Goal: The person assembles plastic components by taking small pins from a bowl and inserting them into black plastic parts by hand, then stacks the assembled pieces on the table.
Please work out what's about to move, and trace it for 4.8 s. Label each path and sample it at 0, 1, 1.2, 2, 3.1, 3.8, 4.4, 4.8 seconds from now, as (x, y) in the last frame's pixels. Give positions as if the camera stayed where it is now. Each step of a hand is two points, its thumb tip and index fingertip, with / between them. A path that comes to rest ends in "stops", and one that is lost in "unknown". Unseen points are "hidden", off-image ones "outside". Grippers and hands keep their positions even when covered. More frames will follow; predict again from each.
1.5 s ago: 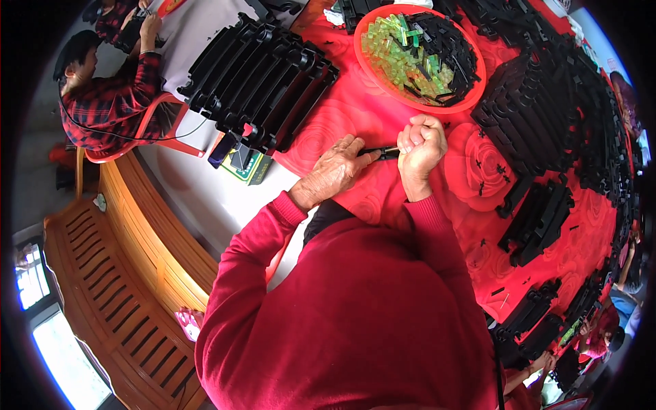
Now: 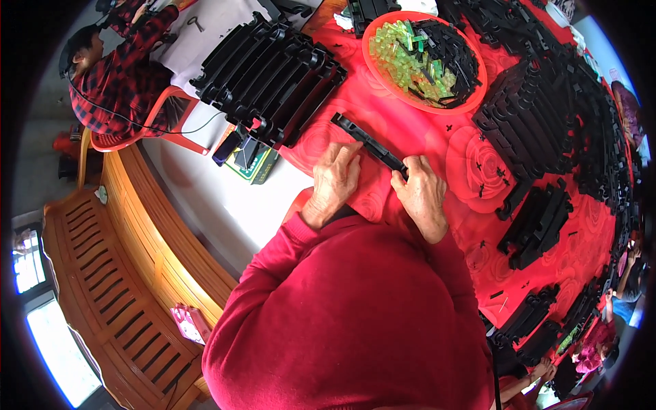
long black plastic part: (371, 146) (361, 159) (355, 160) (366, 159) stops
thin metal rod tool: hidden (429, 186) hidden hidden (411, 181) (381, 160) (393, 159) (394, 161)
left hand: (358, 161)/(361, 142) (349, 178)/(348, 160) (350, 180)/(348, 161) (357, 172)/(354, 162) (357, 171)/(358, 161) (360, 177)/(363, 166) stops
right hand: (396, 171)/(409, 167) (449, 167)/(446, 154) (399, 163)/(387, 157) (369, 173)/(370, 156) (429, 166)/(421, 154) (409, 139)/(404, 129) (396, 142)/(397, 148) (402, 163)/(402, 157)

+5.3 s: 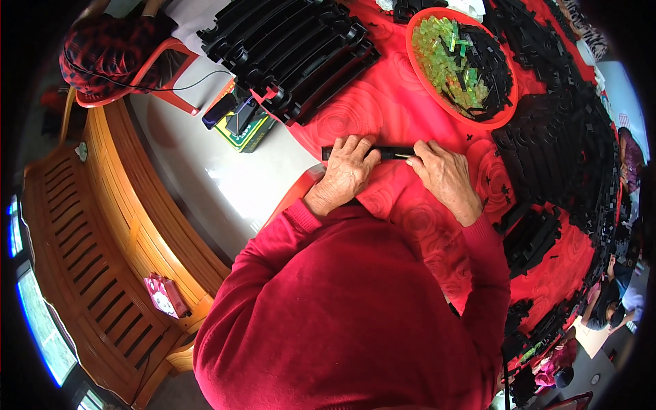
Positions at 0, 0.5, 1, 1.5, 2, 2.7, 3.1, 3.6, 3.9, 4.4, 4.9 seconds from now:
long black plastic part: (377, 153) (378, 152) (377, 155) (377, 151) (384, 154) (405, 121) (380, 139) (373, 149) stops
thin metal rod tool: (406, 156) (401, 155) (398, 156) (397, 155) (422, 171) (399, 183) (427, 185) (438, 172) (434, 160) (422, 134) (403, 144)
left hand: (371, 165)/(374, 155) (371, 165)/(375, 156) (369, 167)/(375, 158) (371, 161)/(370, 153) (370, 163)/(373, 153) (406, 148)/(408, 150) (366, 141)/(362, 134) (352, 169)/(356, 151) (345, 166)/(359, 149) (347, 164)/(368, 148) (349, 165)/(377, 147)
right hand: (413, 160)/(423, 153) (408, 157)/(418, 153) (405, 154)/(413, 152) (404, 152)/(413, 149) (415, 179)/(423, 162) (396, 180)/(412, 174) (424, 193)/(428, 183) (440, 179)/(440, 170) (429, 157)/(434, 150) (421, 136)/(422, 131) (408, 147)/(418, 144)

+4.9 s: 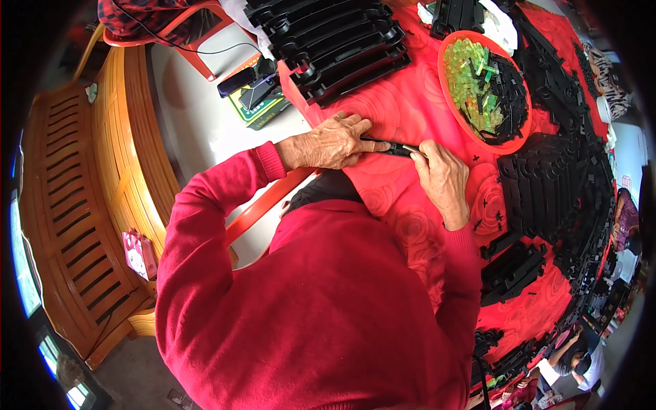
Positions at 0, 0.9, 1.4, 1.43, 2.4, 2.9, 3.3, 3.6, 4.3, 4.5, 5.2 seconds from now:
long black plastic part: (384, 147) (383, 148) (386, 149) (387, 149) (385, 148) (385, 150) (384, 146) (384, 148) (387, 146) (404, 139) (446, 155)
thin metal rod tool: (413, 150) (405, 150) (400, 150) (401, 150) (402, 148) (400, 148) (405, 147) (445, 149) (443, 146) (460, 158) (457, 166)
left hand: (356, 159)/(387, 148) (361, 162)/(391, 150) (364, 161)/(392, 152) (364, 161)/(392, 152) (360, 159)/(383, 148) (365, 160)/(384, 150) (363, 160)/(382, 148) (362, 159)/(375, 145) (371, 148)/(368, 139) (388, 147)/(384, 147) (426, 169)/(428, 165)
right hand: (417, 153)/(427, 152) (412, 152)/(420, 150) (407, 151)/(414, 147) (407, 151)/(414, 148) (409, 148)/(420, 147) (407, 148)/(413, 145) (412, 151)/(420, 148) (441, 155)/(444, 156) (437, 142)/(448, 143) (448, 145)/(458, 143) (434, 160)/(451, 152)

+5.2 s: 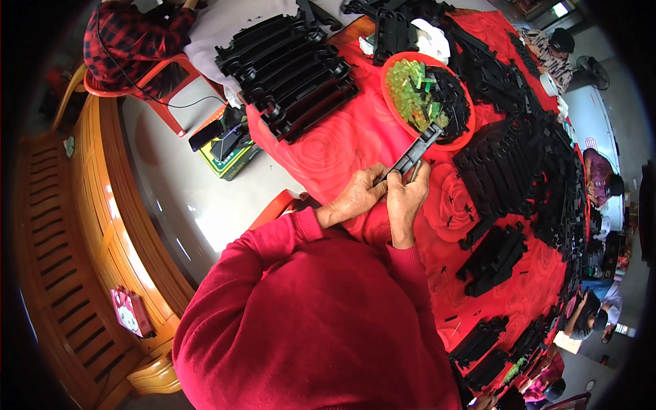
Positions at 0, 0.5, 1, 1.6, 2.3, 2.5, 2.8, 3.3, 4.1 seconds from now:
long black plastic part: (404, 164) (414, 172) (414, 177) (411, 179) (409, 178) (409, 180) (411, 179) (416, 182) (404, 187)
thin metal rod tool: (416, 171) (422, 181) (427, 181) (429, 178) (424, 181) (423, 186) (422, 188) (420, 195) (424, 205)
left hand: (389, 180)/(390, 178) (393, 195)/(405, 185) (397, 195)/(395, 190) (391, 194)/(394, 188) (395, 190)/(394, 196) (394, 190)/(396, 194) (396, 193)/(396, 187) (404, 186)/(404, 187) (396, 192)/(400, 194)
right hand: (394, 171)/(408, 161) (408, 174)/(420, 169) (417, 172)/(417, 175) (415, 170)/(413, 175) (413, 173)/(414, 181) (412, 175)/(414, 182) (412, 176)/(416, 184) (410, 179)/(421, 183) (412, 194)/(432, 180)

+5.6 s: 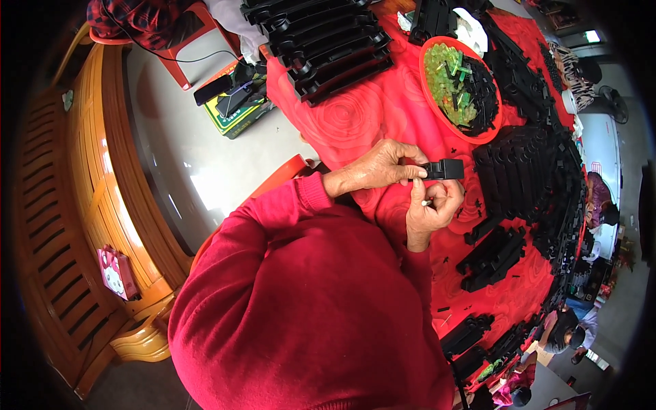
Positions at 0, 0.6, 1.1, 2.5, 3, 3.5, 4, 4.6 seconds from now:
long black plastic part: (418, 171) (425, 176) (430, 178) (384, 144) stops
thin metal rod tool: (427, 203) (428, 206) (438, 205) (418, 181) (430, 174) (407, 145) (407, 145) (415, 149)
left hand: (423, 173)/(424, 168) (424, 176)/(430, 173) (422, 178)/(434, 170) (370, 167)/(392, 144) (370, 157)/(387, 143) (373, 158)/(390, 141) (374, 159)/(391, 141) (374, 165)/(386, 140)
right hand: (417, 177)/(445, 174) (421, 180)/(451, 181) (433, 183)/(456, 180) (416, 177)/(418, 175) (426, 173)/(435, 167) (403, 143)/(406, 139) (400, 144)/(405, 140) (420, 147)/(422, 145)

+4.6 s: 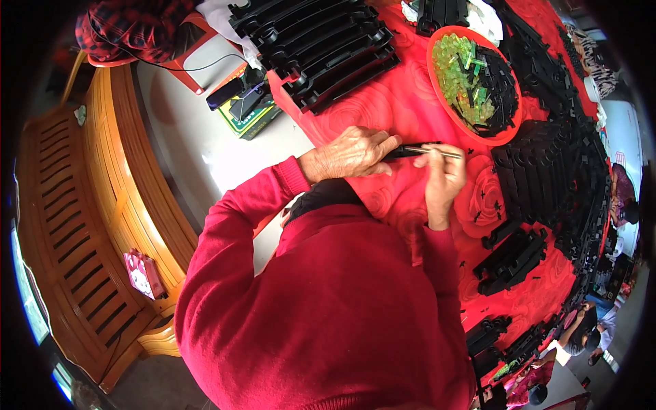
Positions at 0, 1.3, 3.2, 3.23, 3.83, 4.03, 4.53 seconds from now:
thin metal rod tool: (428, 152) (432, 132) (419, 130) (419, 130) (416, 132) stops
left hand: (385, 171)/(397, 144) (370, 165)/(392, 150) (374, 168)/(400, 153) stops
right hand: (433, 150)/(436, 148) (417, 139)/(433, 126) (409, 149)/(422, 138) (409, 149)/(423, 139) (409, 151)/(421, 141) (408, 151)/(420, 142) (406, 149)/(415, 143)

